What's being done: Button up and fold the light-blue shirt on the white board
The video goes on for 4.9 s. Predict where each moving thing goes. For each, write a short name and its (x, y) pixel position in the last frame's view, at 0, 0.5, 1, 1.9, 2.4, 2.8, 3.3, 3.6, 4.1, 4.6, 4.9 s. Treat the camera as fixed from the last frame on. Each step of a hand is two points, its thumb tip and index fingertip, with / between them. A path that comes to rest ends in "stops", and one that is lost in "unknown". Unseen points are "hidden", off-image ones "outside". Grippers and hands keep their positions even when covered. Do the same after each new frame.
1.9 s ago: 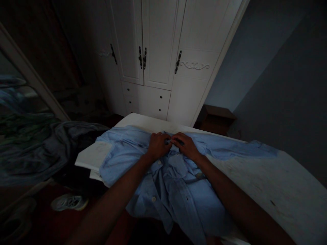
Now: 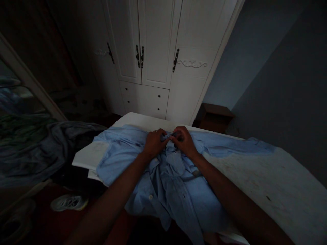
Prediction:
left hand: (169, 138)/(166, 135) (164, 138)/(171, 133) (169, 137)/(172, 131) (166, 136)/(169, 130) (167, 135)/(169, 132) stops
right hand: (170, 137)/(171, 133) (166, 138)/(168, 141) (171, 135)/(168, 136) (170, 135)/(169, 134) (170, 135)/(170, 134) (170, 136)/(169, 137) (170, 136)/(170, 135) (170, 137)/(164, 133) (170, 138)/(167, 136) stops

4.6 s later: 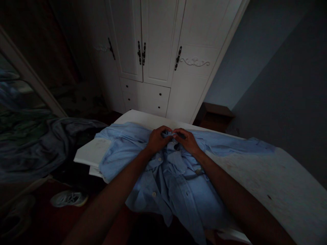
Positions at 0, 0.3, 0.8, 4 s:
left hand: (171, 137)/(171, 132) (171, 137)/(171, 132) (171, 137)/(172, 133) (158, 123)/(150, 117)
right hand: (173, 135)/(172, 133) (173, 134)/(172, 134) (174, 134)/(173, 134) (205, 119)/(205, 125)

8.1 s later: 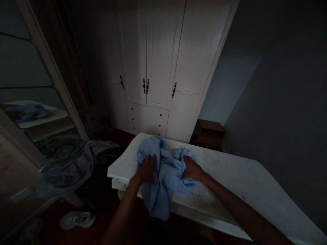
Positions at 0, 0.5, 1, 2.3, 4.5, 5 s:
light-blue shirt: (163, 171) (153, 145) (149, 151) stops
left hand: (152, 179)/(154, 155) (141, 144)/(142, 141) (138, 156)/(133, 148) (192, 187)/(192, 191) (187, 182)/(187, 184) (180, 175)/(174, 189)
right hand: (184, 176)/(182, 157) (166, 142)/(167, 137) (160, 152)/(159, 153) (268, 202)/(267, 203) unknown

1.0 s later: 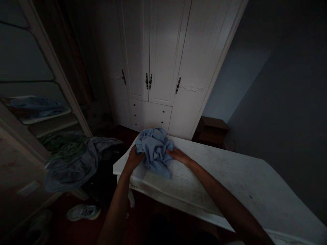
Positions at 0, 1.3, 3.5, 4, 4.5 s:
left hand: (143, 154)/(138, 146) (199, 187)/(200, 191) (194, 182)/(194, 184) (187, 175)/(181, 188) (177, 172)/(179, 169)
right hand: (166, 151)/(164, 151) (279, 204)/(277, 205) unknown

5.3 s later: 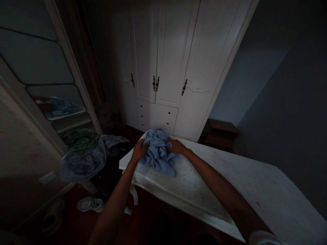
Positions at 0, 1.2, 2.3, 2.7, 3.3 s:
light-blue shirt: (158, 151) (207, 185) (290, 176) (244, 173) (210, 188)
left hand: (149, 143)/(148, 141) (170, 141)/(164, 139) (213, 94)/(194, 101) (203, 69)/(192, 74) unknown
right hand: (166, 150)/(165, 145) (299, 192)/(277, 176) unknown

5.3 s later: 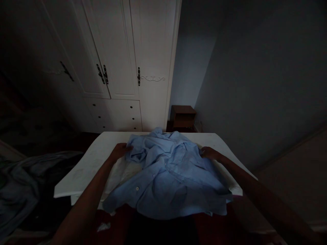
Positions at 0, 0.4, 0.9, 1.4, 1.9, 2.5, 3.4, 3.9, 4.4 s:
light-blue shirt: (168, 174) (166, 168) (160, 171) (158, 170) (157, 170) (158, 170) (158, 170) (154, 171) (152, 171)
left hand: (133, 146)/(128, 149) (111, 113)/(108, 115) (120, 135)/(113, 130) (116, 173)/(109, 169) (105, 188)/(101, 188) (153, 217)/(154, 221) (129, 224)/(129, 217) unknown
right hand: (200, 158)/(200, 156) (215, 130)/(213, 131) (208, 136)/(206, 130) (197, 168)/(193, 167) (189, 188)/(189, 179) (181, 177)/(181, 179) (181, 170)/(181, 167) stops

